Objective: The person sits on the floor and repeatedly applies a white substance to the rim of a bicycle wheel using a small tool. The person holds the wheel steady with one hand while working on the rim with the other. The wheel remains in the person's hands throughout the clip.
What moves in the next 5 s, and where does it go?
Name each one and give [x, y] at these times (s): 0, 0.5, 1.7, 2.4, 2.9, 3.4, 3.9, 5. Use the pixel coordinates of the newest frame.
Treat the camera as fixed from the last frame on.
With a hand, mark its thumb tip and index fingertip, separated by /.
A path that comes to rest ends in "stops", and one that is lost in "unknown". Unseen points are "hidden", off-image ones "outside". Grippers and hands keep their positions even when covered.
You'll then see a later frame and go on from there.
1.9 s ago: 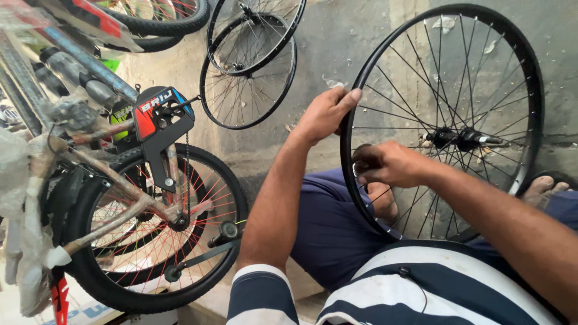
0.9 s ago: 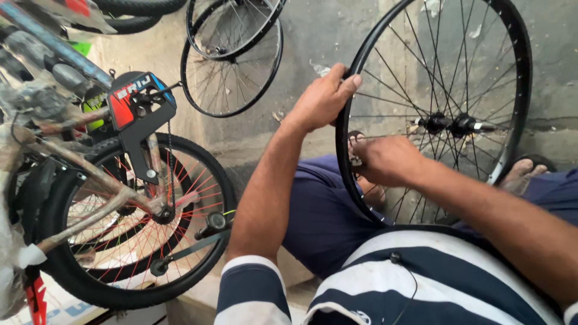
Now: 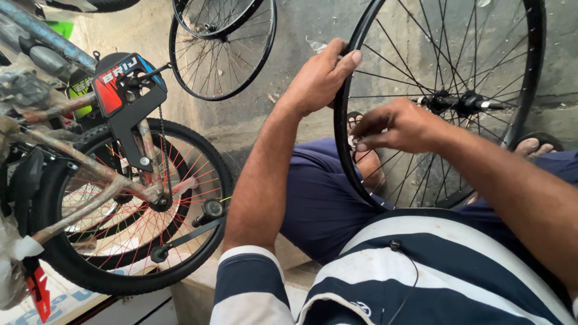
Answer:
black spoked bicycle wheel: [442, 95] [443, 94] [445, 89] [428, 102] [437, 100] [438, 96] [438, 90] [438, 90]
small metal spoke wrench: [353, 143] [356, 144] [375, 154] [356, 127] [356, 127] [355, 126] [355, 126] hidden
left hand: [358, 54]/[348, 57] [357, 55]/[346, 58] [354, 68]/[344, 72] [357, 50]/[339, 72] [375, 42]/[358, 58] [372, 47]/[355, 62] [362, 52]/[342, 67] [359, 56]/[341, 72]
right hand: [364, 148]/[354, 131] [359, 158]/[363, 144] [376, 157]/[369, 149] [357, 136]/[350, 118] unknown

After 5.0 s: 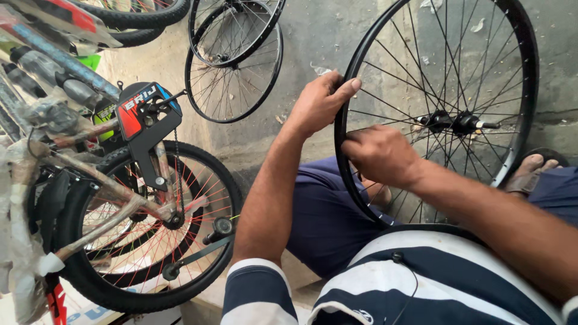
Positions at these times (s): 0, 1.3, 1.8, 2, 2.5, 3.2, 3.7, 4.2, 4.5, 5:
black spoked bicycle wheel: [438, 113] [433, 121] [433, 119] [435, 115] [448, 112] [447, 110] [448, 107] [443, 104] [445, 103] [444, 109]
small metal spoke wrench: hidden hidden [351, 155] [353, 157] [389, 135] [398, 121] [374, 146] [357, 152] stops
left hand: [357, 82]/[341, 97] [358, 84]/[342, 95] [357, 84]/[339, 97] [356, 68]/[347, 69] [350, 91]/[343, 71] [348, 100]/[337, 107] [352, 104]/[341, 100] [349, 79]/[346, 89] [354, 82]/[348, 86] [359, 80]/[345, 96]
right hand: [354, 159]/[354, 152] [350, 159]/[355, 154] [351, 168]/[344, 147] [355, 162]/[356, 147] [388, 145]/[394, 125] [395, 131]/[401, 120] [377, 157]/[374, 146] [359, 157]/[351, 147] [360, 166]/[352, 149] [364, 161]/[354, 154]

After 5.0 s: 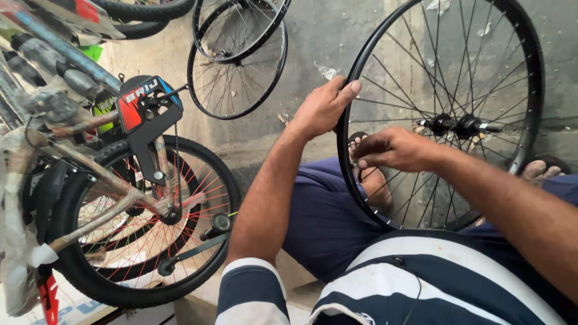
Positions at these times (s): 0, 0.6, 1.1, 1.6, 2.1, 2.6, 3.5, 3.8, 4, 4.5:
black spoked bicycle wheel: [442, 116] [440, 125] [437, 128] [435, 130] [436, 127] [437, 127] [436, 124] [432, 125] [433, 126] [444, 121]
small metal spoke wrench: [356, 157] hidden hidden [356, 174] hidden hidden [359, 164] [360, 173] [359, 169] [358, 167]
right hand: [360, 165]/[351, 157] [358, 168]/[360, 159] [356, 174]/[357, 168] [355, 184]/[345, 167] [358, 171]/[359, 156] [355, 178]/[358, 171] [362, 176]/[363, 161] [358, 185]/[349, 165] [357, 176]/[358, 165] [364, 169]/[355, 160]

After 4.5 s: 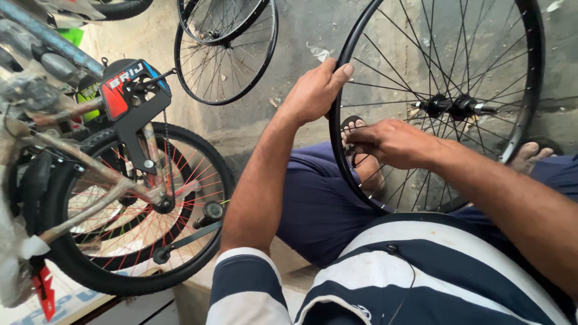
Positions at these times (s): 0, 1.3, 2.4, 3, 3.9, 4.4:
small metal spoke wrench: [351, 148] [348, 149] [350, 146] [350, 150] [349, 150] [369, 142]
left hand: [350, 66]/[333, 82] [347, 71]/[334, 84] [349, 69]/[334, 85] [350, 69]/[332, 87] [351, 66]/[336, 81] [348, 68]/[339, 33]
right hand: [357, 150]/[347, 141] [347, 151]/[340, 141] [357, 147]/[348, 139] [356, 163]/[345, 141] [348, 164]/[340, 148] [372, 160]/[360, 142]

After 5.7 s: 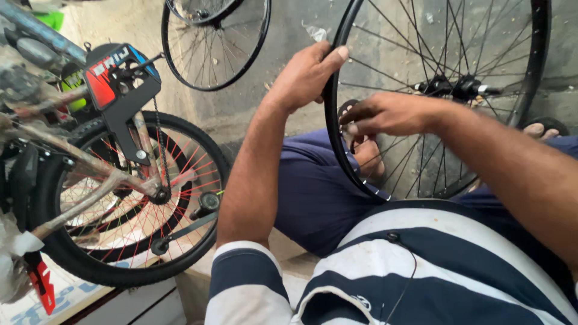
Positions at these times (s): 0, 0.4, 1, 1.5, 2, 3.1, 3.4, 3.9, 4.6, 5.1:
black spoked bicycle wheel: [440, 80] [438, 75] [439, 78] [437, 81] [434, 79] [433, 79] [441, 75] [450, 75] [446, 68] [447, 67]
small metal spoke wrench: [349, 129] [350, 129] [349, 122] [352, 116] hidden [353, 129] [356, 113] [376, 113] [356, 123] [356, 128]
left hand: [345, 50]/[333, 69] [348, 40]/[331, 64] [350, 36]/[335, 63] [354, 28]/[338, 42] [355, 23]/[340, 42] [353, 40]/[338, 58] [363, 22]/outside [353, 62]/[341, 39] [352, 41]/[338, 53] [353, 34]/[336, 59]
right hand: [347, 138]/[342, 130] [353, 139]/[350, 123] [354, 134]/[345, 118] [353, 123]/[335, 107] [340, 119]/[340, 104] [353, 140]/[339, 123] [363, 140]/[353, 122] [375, 132]/[380, 119] [352, 130]/[353, 114] [356, 134]/[355, 121]

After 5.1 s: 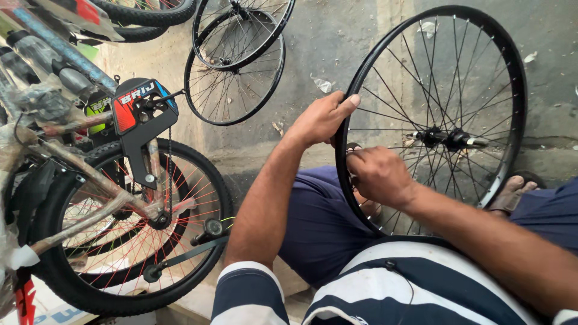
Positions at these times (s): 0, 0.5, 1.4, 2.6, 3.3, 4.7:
right hand: [356, 178]/[355, 166] [353, 186]/[347, 172] [353, 183]/[357, 171] [357, 177]/[347, 159] [345, 184]/[333, 168] [357, 178]/[357, 166]

